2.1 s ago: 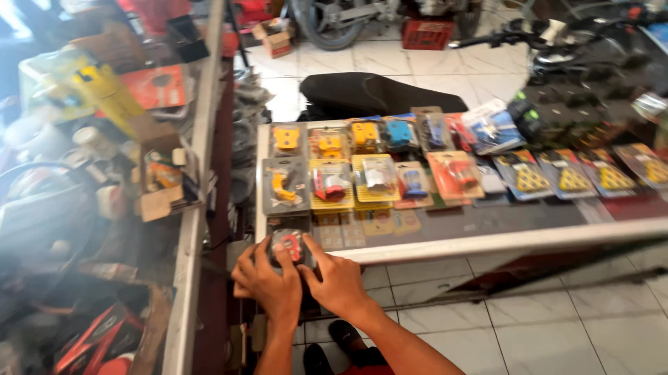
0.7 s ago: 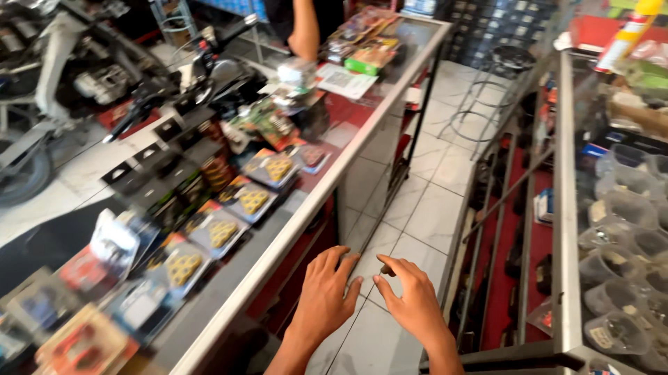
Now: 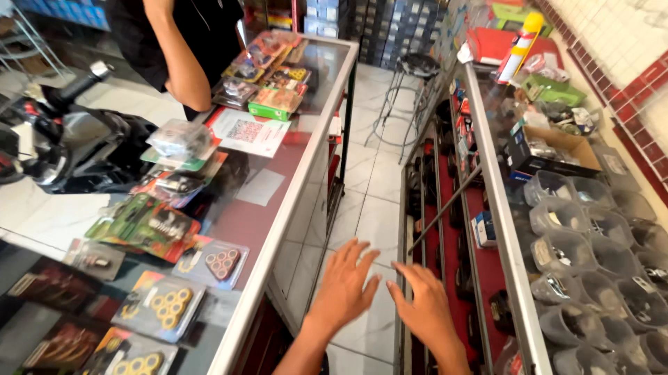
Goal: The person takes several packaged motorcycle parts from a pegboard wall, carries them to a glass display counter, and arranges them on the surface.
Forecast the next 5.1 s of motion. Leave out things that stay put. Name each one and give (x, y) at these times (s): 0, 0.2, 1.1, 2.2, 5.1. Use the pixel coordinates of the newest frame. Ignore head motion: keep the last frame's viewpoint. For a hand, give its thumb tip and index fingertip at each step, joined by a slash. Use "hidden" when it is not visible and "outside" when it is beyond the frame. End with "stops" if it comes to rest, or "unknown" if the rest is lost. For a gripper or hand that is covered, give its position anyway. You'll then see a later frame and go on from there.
left hand: (376, 274)/(375, 249) (371, 235)/(370, 213) (450, 123)/(454, 105) (483, 14)/outside outside
right hand: (389, 281)/(394, 261) (388, 246)/(393, 227) (458, 123)/(465, 112) outside outside

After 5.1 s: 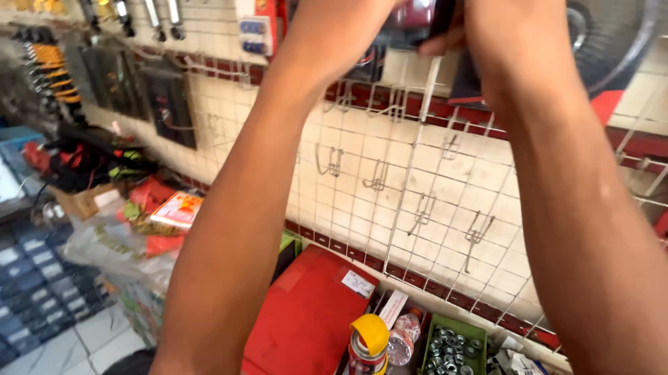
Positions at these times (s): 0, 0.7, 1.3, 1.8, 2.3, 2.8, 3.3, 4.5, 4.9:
black blister pack with dark red part: (415, 18) (214, 292) outside hidden hidden hidden hidden hidden hidden
left hand: outside (227, 307)/(209, 275) outside unknown
right hand: outside (239, 308)/(227, 275) outside unknown

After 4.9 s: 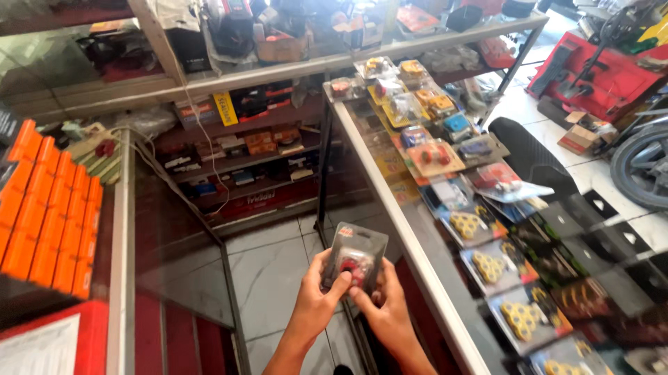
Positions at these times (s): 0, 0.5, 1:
black blister pack with dark red part: (354, 260) (329, 229) (336, 195)
left hand: (347, 272)/(340, 250) (322, 235)/(312, 212) (329, 219)/(319, 174)
right hand: (353, 290)/(369, 253) (328, 260)/(353, 224) (336, 223)/(356, 197)

